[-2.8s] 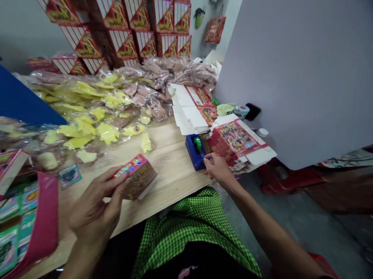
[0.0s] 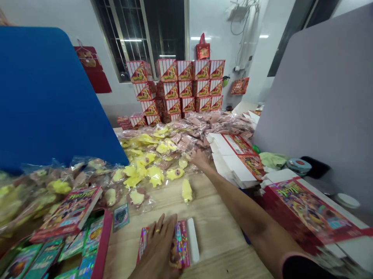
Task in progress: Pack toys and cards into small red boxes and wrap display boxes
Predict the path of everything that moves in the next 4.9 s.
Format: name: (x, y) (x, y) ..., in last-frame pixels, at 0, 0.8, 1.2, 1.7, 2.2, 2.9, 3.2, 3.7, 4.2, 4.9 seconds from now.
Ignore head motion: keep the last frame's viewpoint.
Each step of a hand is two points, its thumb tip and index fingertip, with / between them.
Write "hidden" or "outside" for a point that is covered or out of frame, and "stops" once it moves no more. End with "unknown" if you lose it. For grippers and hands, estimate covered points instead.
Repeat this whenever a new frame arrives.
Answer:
small red printed box: (168, 243) (171, 268) (190, 274) outside outside outside outside (198, 261) (203, 258) (189, 261)
brown toy in clear bag: (196, 152) (198, 246) hidden hidden hidden hidden hidden hidden hidden hidden
orange and blue trading card: hidden hidden hidden hidden hidden (155, 205) (172, 234) (204, 201) (204, 207) hidden
green trading card: hidden hidden hidden hidden hidden (147, 239) (158, 232) (139, 251) stops
left hand: (170, 264)/(175, 218) (186, 274)/(171, 225) (214, 260)/(178, 219) (44, 270)/(35, 271) (54, 261)/(41, 261) (129, 264)/(136, 265) (160, 240)/(159, 250) (207, 257)/(188, 233) (204, 244)/(173, 224) (202, 238)/(158, 227)
right hand: (189, 155)/(193, 152) (194, 230)/(184, 212) (196, 214)/(192, 216) outside outside (163, 201)/(164, 202) (177, 224)/(183, 235) (211, 197)/(203, 186) (214, 199)/(206, 199) (204, 234)/(190, 224)

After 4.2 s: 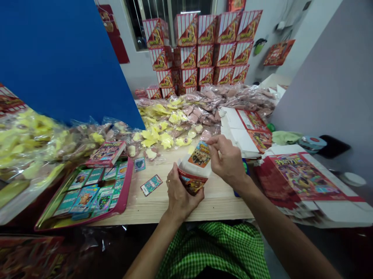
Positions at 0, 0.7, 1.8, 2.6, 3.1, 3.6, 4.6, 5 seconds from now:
small red printed box: (192, 178) (182, 175) (186, 179) (196, 180) (210, 178) (210, 178) (204, 175) (206, 175)
left hand: (198, 185)/(175, 163) (197, 181)/(164, 165) (177, 183)/(173, 171) (184, 183)/(189, 180) (198, 183)/(205, 179) (199, 184)/(205, 180) (203, 181)/(205, 178) (199, 184)/(204, 179)
right hand: (209, 150)/(203, 149) (197, 174)/(187, 166) (202, 179)/(197, 173) (215, 175)/(208, 175) (247, 181)/(247, 185) (254, 196)/(253, 202) (212, 189)/(214, 171) (213, 187)/(209, 168)

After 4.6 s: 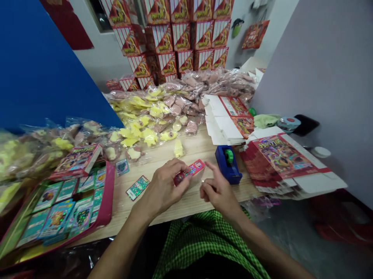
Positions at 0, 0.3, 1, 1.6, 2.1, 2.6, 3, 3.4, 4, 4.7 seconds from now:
small red printed box: (190, 172) (191, 172) (193, 171) (196, 170) (78, 153) (73, 159) stops
small red printed box: hidden hidden hidden hidden hidden (172, 179) (177, 198) (181, 193) (196, 228) (188, 243)
left hand: (190, 178)/(192, 174) (186, 181)/(190, 176) (187, 180)/(192, 174) (195, 173)/(193, 177) (48, 160)/(39, 161) (178, 203)/(179, 174) (177, 208)/(178, 178) (183, 194)/(182, 186) (171, 199)/(174, 203) (170, 209)/(172, 198)
right hand: (201, 184)/(201, 165) (199, 184)/(195, 163) (191, 177)/(194, 157) (198, 184)/(203, 161) unknown

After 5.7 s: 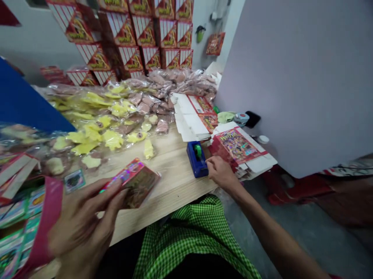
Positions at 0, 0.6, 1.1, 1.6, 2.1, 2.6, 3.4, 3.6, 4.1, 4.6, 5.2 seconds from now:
small red printed box: hidden (142, 182) (131, 183) (135, 179) (133, 190) (157, 195) (147, 193) (147, 193) (147, 193) (156, 183) (159, 184)
brown toy in clear bag: hidden hidden hidden hidden hidden (161, 119) (141, 154) (148, 161) (165, 163) (169, 168) hidden
right hand: (205, 164)/(202, 165) (207, 176)/(209, 182) (137, 183)/(136, 160) (141, 182)/(151, 153) (160, 152)/(157, 144) (153, 130)/(157, 126) (154, 152)/(155, 150) (160, 156)/(156, 154) (178, 155)/(178, 159) (170, 165)/(173, 169) (96, 201)/(100, 197)

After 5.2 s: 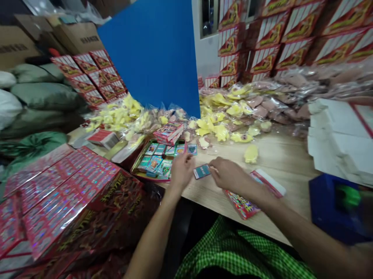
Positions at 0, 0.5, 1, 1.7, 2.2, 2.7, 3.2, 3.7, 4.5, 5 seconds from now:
small red printed box: (254, 194) (254, 194) (254, 194) (254, 194) (251, 193) (251, 177) (254, 180) (249, 180) (251, 181) (251, 183)
green trading card: (202, 171) (199, 187) (201, 193) (206, 170) stops
orange and blue trading card: hidden hidden hidden (194, 167) (268, 160) (272, 163) hidden hidden hidden hidden
left hand: (193, 161)/(192, 157) (164, 165)/(160, 164) unknown
right hand: (211, 170)/(211, 169) (204, 204)/(196, 198) (207, 201)/(202, 201) (211, 172)/(208, 171) (282, 159)/(272, 158) (293, 173)/(280, 162) (289, 185)/(288, 174) (283, 183)/(271, 178) (281, 188)/(276, 181) (284, 193)/(272, 190)

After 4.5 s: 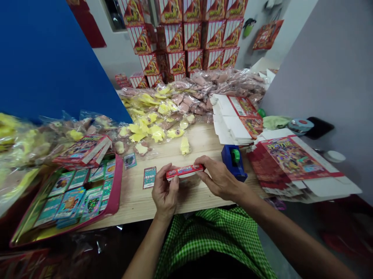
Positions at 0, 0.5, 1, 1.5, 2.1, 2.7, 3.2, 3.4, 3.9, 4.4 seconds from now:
small red printed box: (185, 173) (186, 174) (199, 167) (198, 166) (198, 167) (198, 168) (199, 169) (200, 168) (195, 166) (195, 167)
left hand: (175, 177)/(172, 166) (180, 183)/(183, 176) (196, 170)/(201, 163) (198, 170)/(201, 168) (198, 171)/(202, 169) (198, 170)/(202, 168) (198, 171)/(201, 167) (198, 171)/(201, 169) (196, 169)/(195, 160) (198, 170)/(203, 163)
right hand: (199, 171)/(194, 168) (203, 174)/(195, 176) (242, 172)/(241, 173) (245, 182)/(249, 189) (242, 174)/(240, 184) (245, 183)/(243, 190) (246, 189)/(248, 195) (239, 186)/(239, 197) (204, 167)/(209, 178) (203, 168)/(206, 177)

